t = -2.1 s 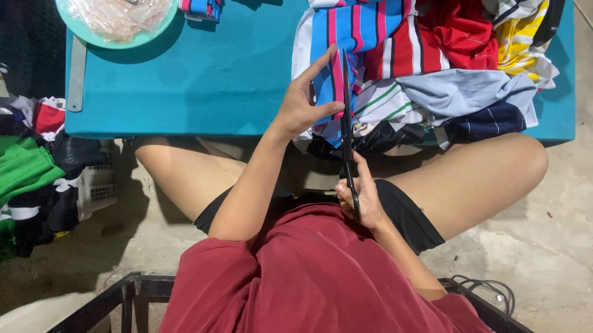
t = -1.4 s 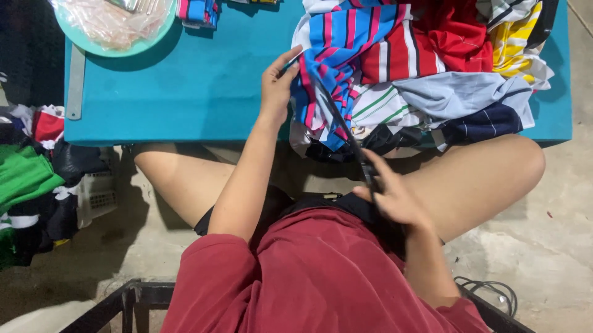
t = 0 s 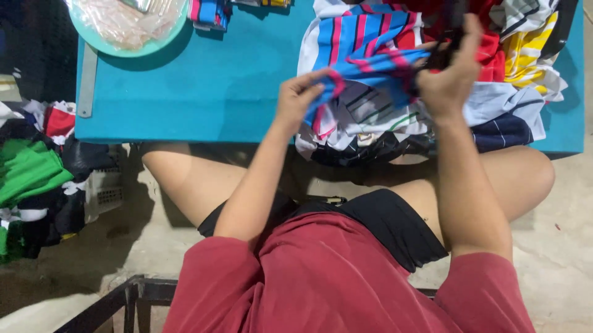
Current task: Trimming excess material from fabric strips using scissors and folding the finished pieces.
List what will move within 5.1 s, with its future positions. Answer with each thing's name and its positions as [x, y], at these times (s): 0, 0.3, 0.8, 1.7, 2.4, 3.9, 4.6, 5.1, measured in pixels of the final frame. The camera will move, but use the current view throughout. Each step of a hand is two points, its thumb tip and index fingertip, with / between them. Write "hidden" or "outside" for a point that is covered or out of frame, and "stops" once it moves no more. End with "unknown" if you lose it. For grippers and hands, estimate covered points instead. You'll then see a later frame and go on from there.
large black scissors: [452, 32] [470, 43] [464, 51] [420, 48] [435, 51] [365, 140] [352, 142] [348, 138]
blue fabric with pink stripes: [361, 63] [376, 69] [373, 62] [351, 66] [357, 70] stops
left hand: [326, 85]/[330, 68] [361, 97]/[371, 83] unknown
right hand: [420, 60]/[462, 15] [435, 60]/[474, 29] [430, 68]/[476, 35] [398, 88]/[426, 51] [405, 80]/[431, 52] [401, 191]/[356, 151] [373, 191]/[343, 149] [354, 193]/[341, 147]

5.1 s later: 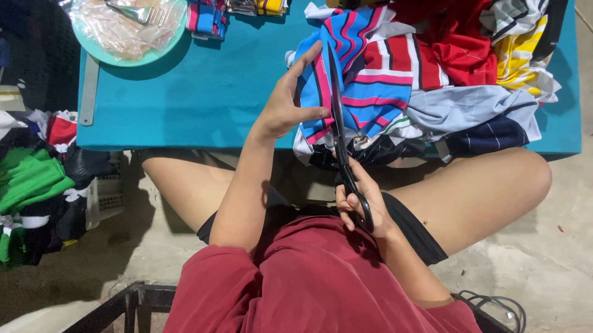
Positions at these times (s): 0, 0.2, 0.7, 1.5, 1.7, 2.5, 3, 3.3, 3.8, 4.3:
left hand: [329, 109]/[319, 48] [328, 110]/[320, 48] [326, 102]/[318, 48] [329, 105]/[321, 50] [328, 105]/[320, 50] [325, 101]/[315, 50] [329, 112]/[317, 55] [328, 111]/[314, 55] [145, 153]/[173, 181] [146, 113]/[179, 96]
right hand: [347, 197]/[335, 152] [344, 196]/[339, 152] [337, 197]/[343, 155] [338, 200]/[340, 156] [337, 199]/[341, 157] [333, 199]/[339, 157] [335, 202]/[339, 158] [333, 199]/[341, 157] [338, 190]/[345, 152] [340, 190]/[346, 153]

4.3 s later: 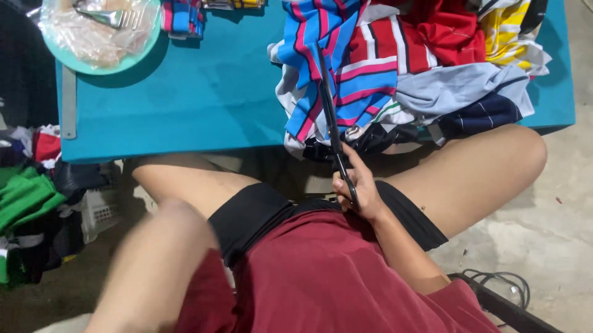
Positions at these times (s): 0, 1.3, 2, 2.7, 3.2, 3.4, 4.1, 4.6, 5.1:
large black scissors: [333, 130] [337, 58] [522, 24] [397, 41] [385, 127] [346, 144] [343, 137] stops
blue fabric with pink stripes: [331, 67] [309, 80] [361, 53] [336, 64] [336, 62] [330, 58] [338, 68] stops
left hand: [116, 123]/[150, 102] [278, 88]/[286, 86] [335, 62]/[309, 51] [304, 77]/[311, 68] [309, 51]/[315, 29] [311, 53]/[315, 25] [326, 91]/[320, 38] [329, 99]/[321, 41] [328, 88]/[324, 40]
right hand: [333, 182]/[337, 145] [352, 104]/[358, 61] [476, 42]/[532, 9] [378, 82]/[402, 45] [400, 173]/[376, 132] [356, 201]/[349, 161] [349, 191]/[341, 152] [340, 189]/[341, 152] [333, 191]/[337, 152]

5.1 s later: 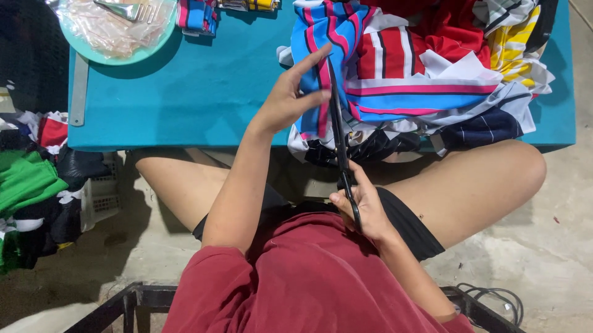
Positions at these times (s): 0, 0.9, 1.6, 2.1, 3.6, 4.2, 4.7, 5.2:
blue fabric with pink stripes: [340, 78] [340, 79] [337, 80] [337, 80] [333, 83] [333, 86] stops
left hand: [331, 95]/[331, 48] [334, 103]/[325, 47] [329, 101]/[322, 52] [328, 98]/[322, 51] [322, 89]/[321, 55] [328, 106]/[318, 53] [322, 94]/[320, 56] [324, 106]/[317, 55]

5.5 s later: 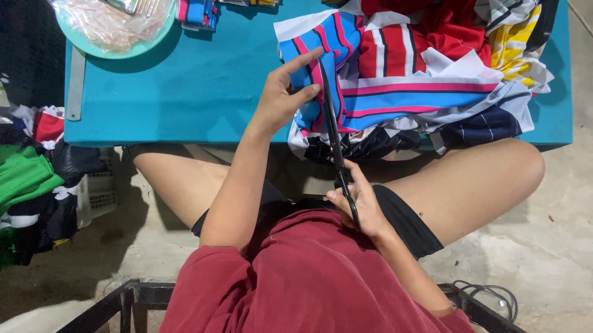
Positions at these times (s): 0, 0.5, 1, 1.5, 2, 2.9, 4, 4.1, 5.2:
blue fabric with pink stripes: [334, 85] [334, 88] [333, 88] [333, 91] [332, 92] [333, 95] stops
left hand: [322, 86]/[321, 52] [328, 101]/[319, 48] [319, 89]/[319, 54] [327, 103]/[318, 50] [322, 96]/[319, 53] [324, 97]/[320, 51] [322, 103]/[314, 49] [321, 104]/[313, 48] [318, 107]/[309, 50]

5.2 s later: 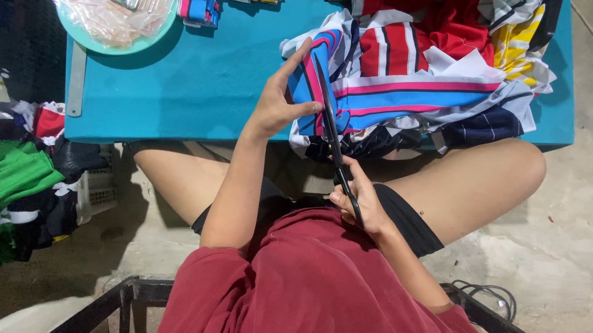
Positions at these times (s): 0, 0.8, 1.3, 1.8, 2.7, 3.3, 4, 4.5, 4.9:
left hand: [320, 103]/[312, 46] [316, 89]/[312, 47] [321, 100]/[314, 46] [315, 89]/[314, 47] [312, 87]/[311, 48] [319, 101]/[312, 45] [308, 79]/[307, 46] [317, 102]/[308, 44] [320, 107]/[310, 44]

